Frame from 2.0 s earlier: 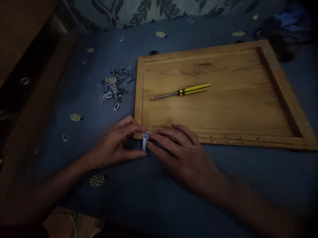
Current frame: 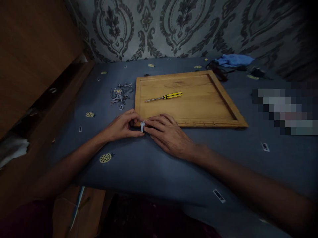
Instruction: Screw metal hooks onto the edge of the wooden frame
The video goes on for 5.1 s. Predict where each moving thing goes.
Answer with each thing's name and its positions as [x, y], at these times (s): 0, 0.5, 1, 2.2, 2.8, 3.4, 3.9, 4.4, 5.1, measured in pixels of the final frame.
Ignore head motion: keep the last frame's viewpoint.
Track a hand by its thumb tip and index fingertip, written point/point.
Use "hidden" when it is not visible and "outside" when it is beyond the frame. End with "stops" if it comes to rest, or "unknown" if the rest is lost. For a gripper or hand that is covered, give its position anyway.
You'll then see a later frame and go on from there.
right hand: [150, 134]/[142, 129] [151, 134]/[142, 129] [153, 134]/[142, 130] [157, 127]/[153, 128] [154, 129]/[149, 132] [154, 132]/[145, 128] stops

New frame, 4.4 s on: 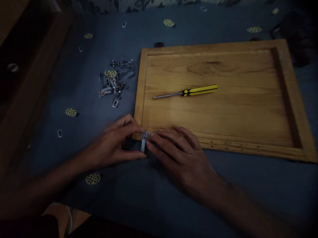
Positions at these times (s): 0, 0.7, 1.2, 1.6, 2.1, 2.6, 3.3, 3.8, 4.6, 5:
left hand: [146, 153]/[147, 134] [146, 153]/[147, 134] [147, 154]/[147, 134] [147, 154]/[147, 134] [147, 155]/[146, 135] [147, 156]/[146, 134] [146, 155]/[147, 135] [146, 155]/[147, 134] [117, 108]/[118, 105] [101, 103]/[107, 96]

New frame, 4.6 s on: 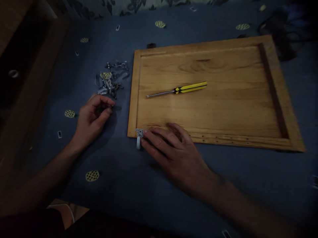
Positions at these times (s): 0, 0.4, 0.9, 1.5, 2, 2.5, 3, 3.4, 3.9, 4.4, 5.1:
left hand: [113, 108]/[114, 105] [98, 104]/[104, 97] [93, 106]/[104, 105] [97, 106]/[109, 110] [115, 116]/[117, 110] [118, 118]/[121, 114] [118, 117]/[119, 116] [117, 113]/[119, 114] [138, 133]/[137, 135] [139, 130]/[138, 134] [141, 129]/[138, 133]
right hand: [153, 149]/[139, 143] [153, 148]/[140, 141] [153, 147]/[139, 141] [149, 154]/[140, 142] [149, 150]/[140, 142] [151, 148]/[139, 141] [151, 147]/[139, 140] [152, 147]/[139, 140] [153, 148]/[139, 141] [151, 147]/[138, 140] [150, 147]/[139, 140]

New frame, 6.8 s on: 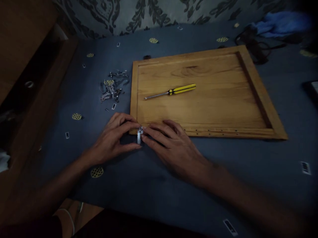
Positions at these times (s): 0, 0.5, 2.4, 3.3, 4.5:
yellow and black screwdriver: [173, 91] [173, 91] [176, 93] hidden [141, 105]
left hand: [141, 143]/[141, 127] [143, 146]/[142, 126] [130, 134]/[137, 123] [135, 138]/[138, 128] [142, 143]/[140, 131]
right hand: [151, 144]/[141, 137] [150, 143]/[140, 137] [171, 97]/[173, 92] unknown

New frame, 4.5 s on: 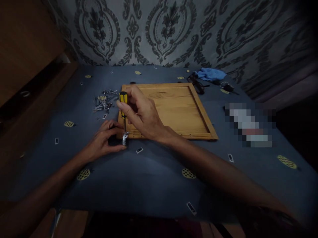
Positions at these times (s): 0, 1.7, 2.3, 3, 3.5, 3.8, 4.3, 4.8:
right hand: [117, 102]/[124, 106] [111, 113]/[125, 116] [108, 105]/[123, 106] [108, 110]/[123, 110] [106, 112]/[124, 111] [106, 113]/[122, 114] [107, 115]/[123, 110] [105, 115]/[122, 113]

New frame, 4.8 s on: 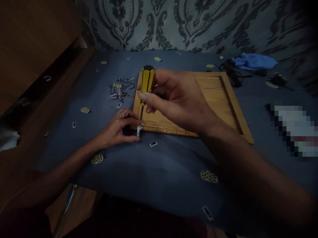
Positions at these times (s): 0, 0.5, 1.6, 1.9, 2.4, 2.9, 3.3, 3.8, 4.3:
yellow and black screwdriver: [145, 93] [143, 101] [145, 99] [145, 99] [145, 99] [145, 99] [147, 94] [145, 98] [140, 104]
left hand: [141, 139]/[142, 125] [141, 139]/[142, 125] [136, 140]/[137, 127] stops
right hand: [127, 100]/[144, 101] [129, 105]/[143, 104] [133, 101]/[144, 101] [133, 101]/[144, 101] [136, 100]/[144, 101] [133, 101]/[144, 101] [133, 98]/[147, 97] [132, 101]/[142, 100] [129, 108]/[139, 106]

